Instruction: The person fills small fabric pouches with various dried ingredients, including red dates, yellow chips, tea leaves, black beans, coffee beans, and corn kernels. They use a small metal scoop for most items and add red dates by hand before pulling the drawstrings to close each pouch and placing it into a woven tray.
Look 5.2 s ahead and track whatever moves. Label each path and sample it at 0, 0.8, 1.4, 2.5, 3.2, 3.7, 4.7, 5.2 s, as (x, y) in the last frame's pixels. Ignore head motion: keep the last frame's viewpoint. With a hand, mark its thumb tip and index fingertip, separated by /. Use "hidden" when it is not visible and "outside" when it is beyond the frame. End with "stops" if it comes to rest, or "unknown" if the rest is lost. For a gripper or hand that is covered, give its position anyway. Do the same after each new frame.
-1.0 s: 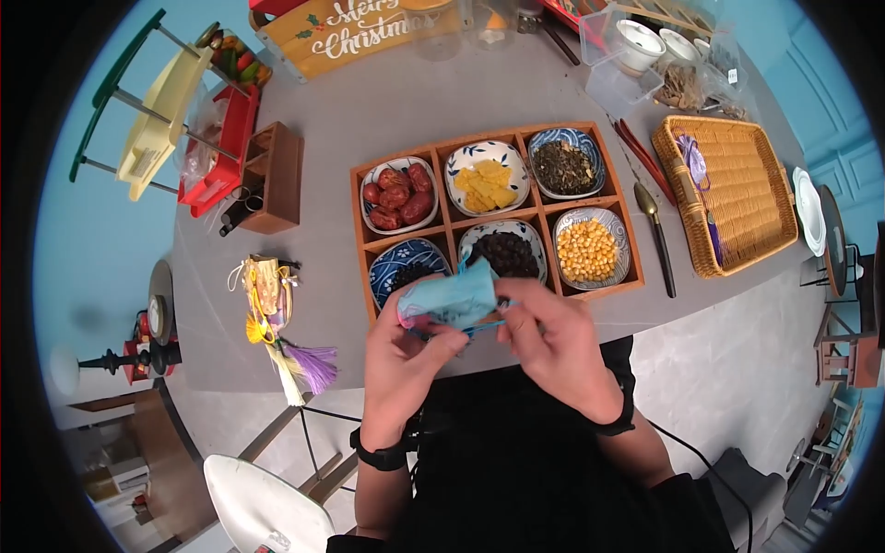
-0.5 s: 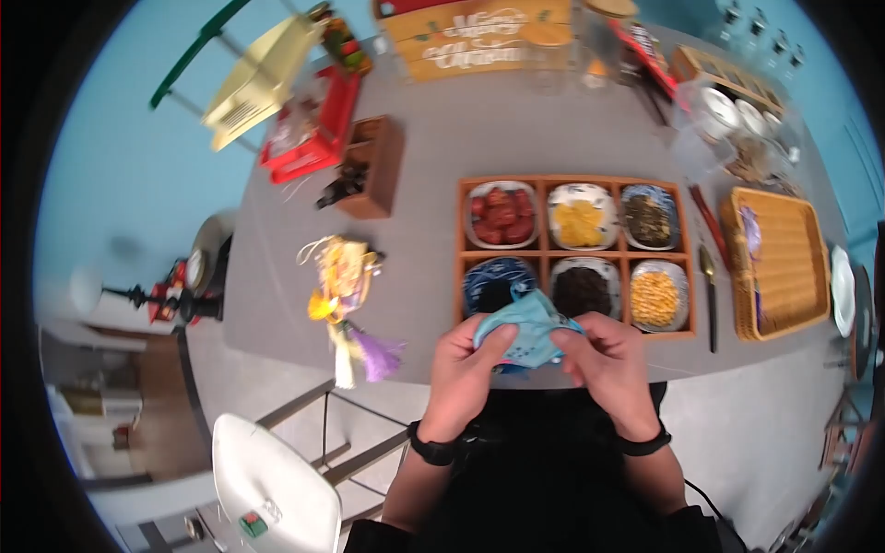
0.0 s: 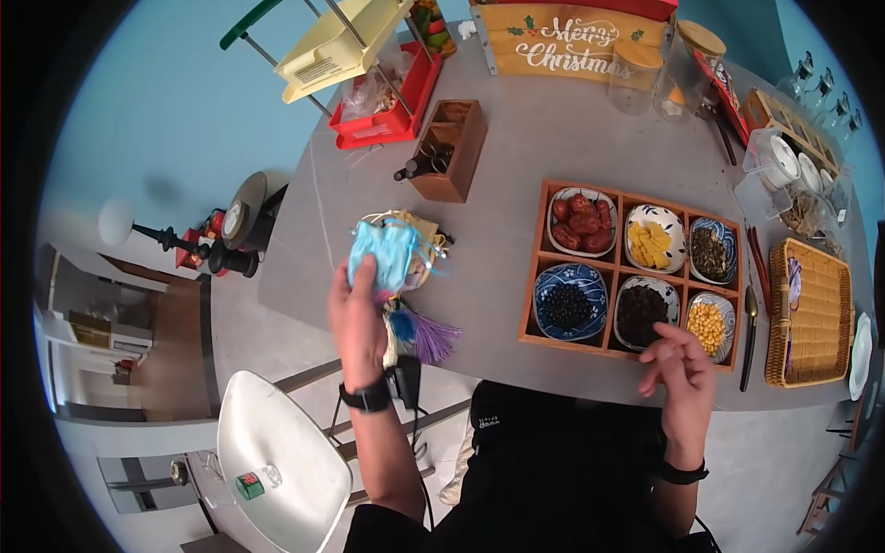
lavender drawstring pouch with dark purple tassel: (794, 281) (794, 281) (826, 323) (626, 420) (647, 391) (636, 392) (640, 389) (627, 400)
left hand: (367, 264)/(365, 253) (477, 304)/(469, 273) (487, 323)/(494, 320) (616, 428)/(629, 405) (637, 418)/(629, 398) (620, 411)/(618, 402) (619, 408)/(620, 404) (601, 394)/(598, 393)
right hand: (660, 351)/(655, 330) (806, 323)/(807, 315) (822, 329)/(822, 314) (645, 429)/(650, 416) (650, 421)/(656, 423) (641, 418)/(654, 405) (636, 425)/(655, 408) (652, 447)/(647, 429)

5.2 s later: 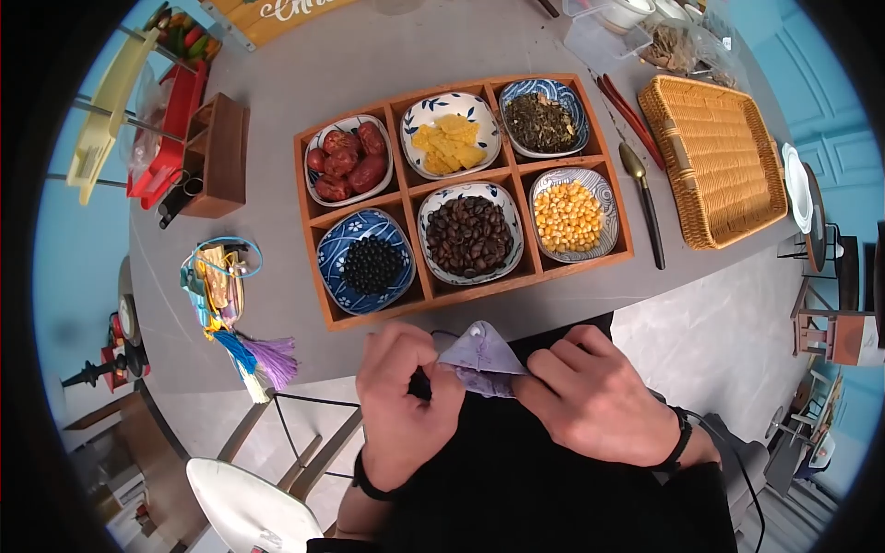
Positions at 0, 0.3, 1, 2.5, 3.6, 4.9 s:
lavender drawstring pouch with dark purple tassel: (481, 359) (468, 393) (350, 355) (344, 288) (406, 410) (200, 300)
left hand: (441, 365)/(432, 369) (494, 445)/(459, 329) (388, 373)/(350, 325) (319, 312)/(314, 262) (424, 443)/(398, 350) (214, 316)/(188, 307)
right hand: (548, 399)/(528, 383) (528, 437)/(524, 424) (518, 401)/(521, 366) (584, 339)/(585, 322) (441, 380)/(402, 336) (598, 314)/(579, 303)

